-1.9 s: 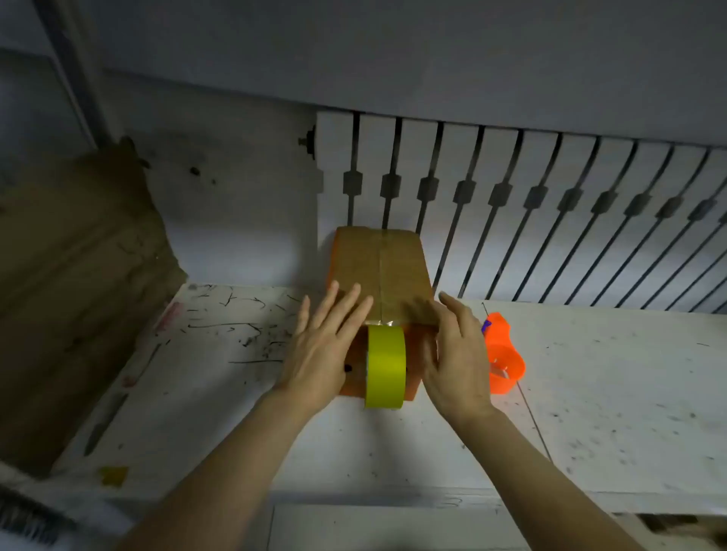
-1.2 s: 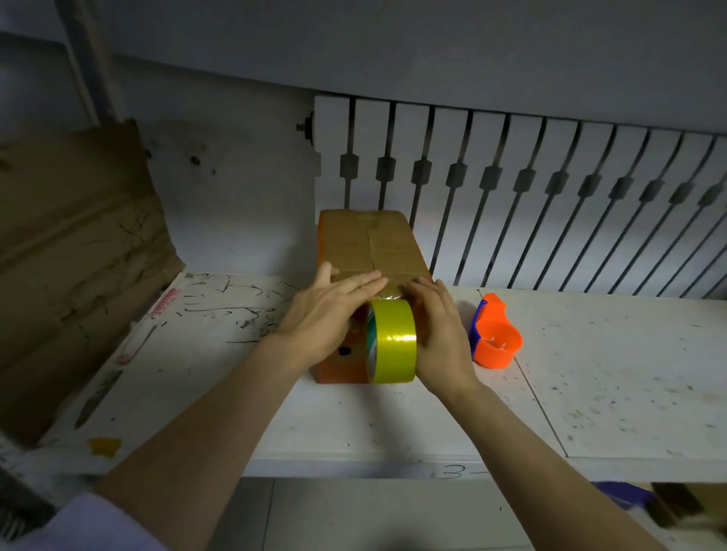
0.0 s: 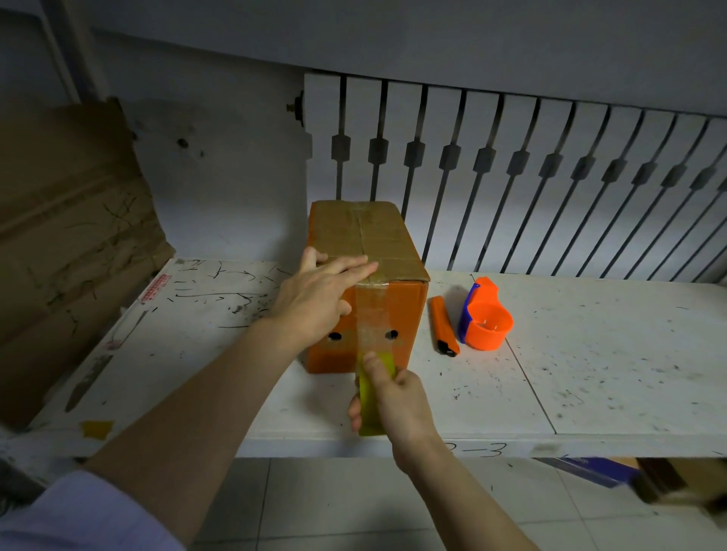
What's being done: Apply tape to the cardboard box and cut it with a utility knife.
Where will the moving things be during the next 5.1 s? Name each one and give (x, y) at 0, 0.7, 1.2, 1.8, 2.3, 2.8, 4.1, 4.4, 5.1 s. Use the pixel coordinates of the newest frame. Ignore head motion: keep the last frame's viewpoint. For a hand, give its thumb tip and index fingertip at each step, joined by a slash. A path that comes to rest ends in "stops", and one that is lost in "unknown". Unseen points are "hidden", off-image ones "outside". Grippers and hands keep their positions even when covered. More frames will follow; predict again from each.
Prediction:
orange utility knife: (443, 326) (442, 329) (438, 319) (437, 349) (454, 340) (451, 336) (431, 341) (428, 337) (436, 339)
left hand: (347, 299)/(376, 251) (377, 344)/(359, 324) (374, 347)/(373, 337) (374, 347)/(379, 337) (375, 342)/(375, 337) (370, 346)/(374, 338) (373, 337)/(372, 339) stops
right hand: (369, 349)/(353, 378) (435, 349)/(430, 348) (423, 344)/(433, 313) (444, 358)/(431, 357) (453, 359)/(438, 340) (460, 359)/(456, 357) (436, 340)/(419, 310) (423, 330)/(409, 302) (434, 331)/(417, 303)

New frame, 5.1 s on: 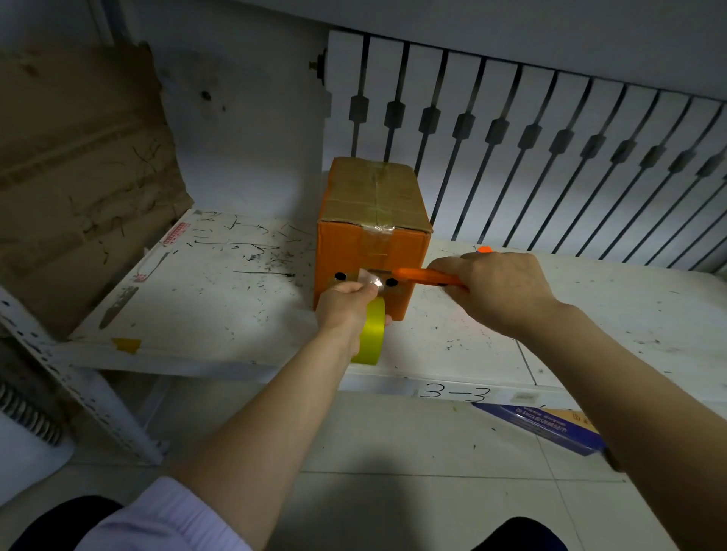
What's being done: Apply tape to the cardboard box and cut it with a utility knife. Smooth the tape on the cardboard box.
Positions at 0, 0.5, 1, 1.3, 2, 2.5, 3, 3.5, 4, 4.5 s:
yellow tape roll: (369, 332) (324, 351) (299, 377) (305, 409) (313, 414) stops
orange utility knife: (435, 277) (403, 332) (390, 345) stops
left hand: (377, 280)/(376, 283) (331, 308)/(338, 310) (327, 333)/(321, 332) (332, 364)/(318, 366) (329, 366)/(317, 368) (372, 213)/(367, 187) (376, 233)/(367, 200) (360, 254)/(365, 199) (377, 260)/(365, 200) (384, 237)/(368, 200)
right hand: (433, 273)/(420, 250) (409, 334)/(405, 320) (338, 310)/(333, 322) (327, 351)/(320, 358) (321, 353)/(330, 344) (396, 218)/(397, 198) (382, 227)/(390, 205) (376, 244)/(389, 206) (381, 273)/(391, 207) (374, 262)/(390, 208)

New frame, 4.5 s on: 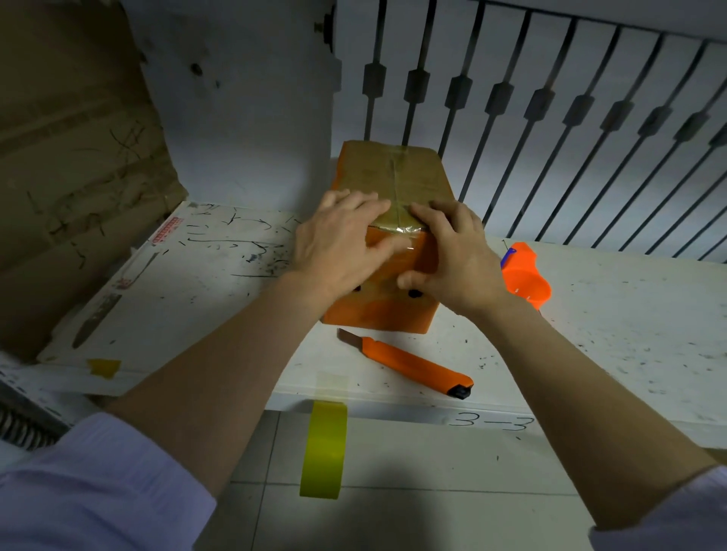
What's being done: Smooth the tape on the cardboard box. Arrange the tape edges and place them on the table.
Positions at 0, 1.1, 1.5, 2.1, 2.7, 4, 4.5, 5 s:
yellow tape roll: (324, 450) (324, 450) (324, 450) (324, 450) (324, 452) (335, 446) (329, 443) (340, 437)
left hand: (409, 239)/(389, 191) (388, 271)/(385, 188) (368, 242)/(376, 173) (352, 245)/(363, 170) (311, 382)/(312, 398) (329, 373)/(330, 379) (339, 366)/(336, 381) (379, 391)/(340, 367)
right hand: (396, 268)/(416, 201) (397, 270)/(416, 199) (421, 246)/(417, 186) (415, 264)/(418, 183) (355, 383)/(345, 440) (360, 403)/(355, 434) (359, 367)/(354, 367) (362, 348)/(358, 360)

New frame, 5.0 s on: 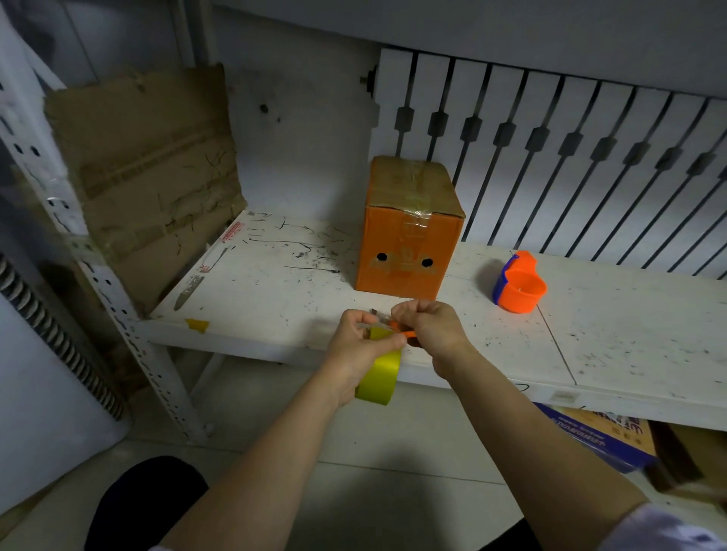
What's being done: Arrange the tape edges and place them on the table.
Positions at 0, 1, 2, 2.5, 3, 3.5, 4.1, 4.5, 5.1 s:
yellow tape roll: (379, 367) (392, 339) (388, 333) (391, 328) (388, 334) (389, 333) (396, 333) (392, 335) (393, 322)
left hand: (408, 338)/(379, 321) (390, 296)/(395, 288) (387, 280)/(387, 263) (390, 279)/(386, 260) (391, 286)/(389, 268) (388, 288)/(388, 272) (396, 284)/(394, 287) (424, 302)/(415, 318) (406, 289)/(416, 300)
right hand: (395, 309)/(393, 315) (398, 283)/(396, 292) (400, 294)/(420, 250) (401, 285)/(402, 273) (399, 291)/(398, 268) (398, 287)/(397, 279) (402, 286)/(399, 294) stops

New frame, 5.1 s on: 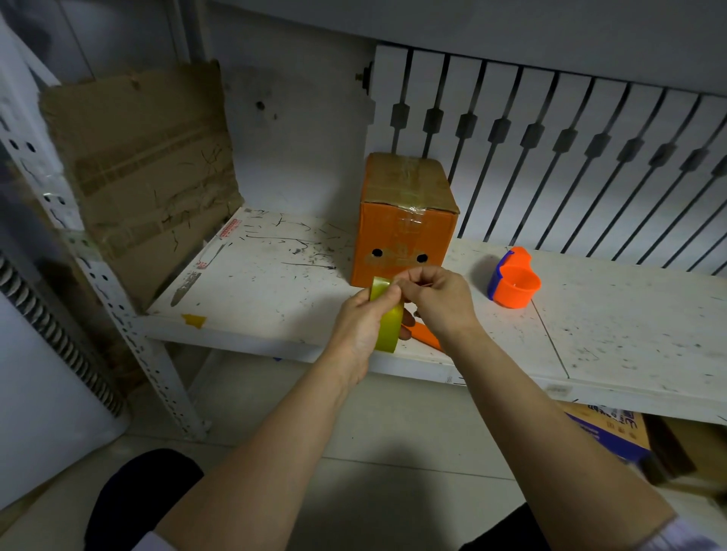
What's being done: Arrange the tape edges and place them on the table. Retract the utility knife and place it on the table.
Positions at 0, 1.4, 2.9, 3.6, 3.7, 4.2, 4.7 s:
yellow tape roll: (386, 316) (492, 301) (559, 306) stops
orange utility knife: (421, 334) (421, 334) (428, 336) (433, 327) (434, 327) (456, 324) (469, 308)
left hand: (400, 284)/(409, 294) (417, 277)/(446, 299) (422, 305)/(424, 310) (382, 327)/(385, 332) (383, 327)/(387, 332) (400, 328)/(404, 331) (415, 310)/(418, 317)
right hand: (399, 277)/(392, 283) (485, 305)/(486, 307) (414, 347)/(426, 320) (420, 324)/(441, 353) (422, 322)/(446, 353) (456, 323)/(464, 344) (469, 320)/(475, 318)

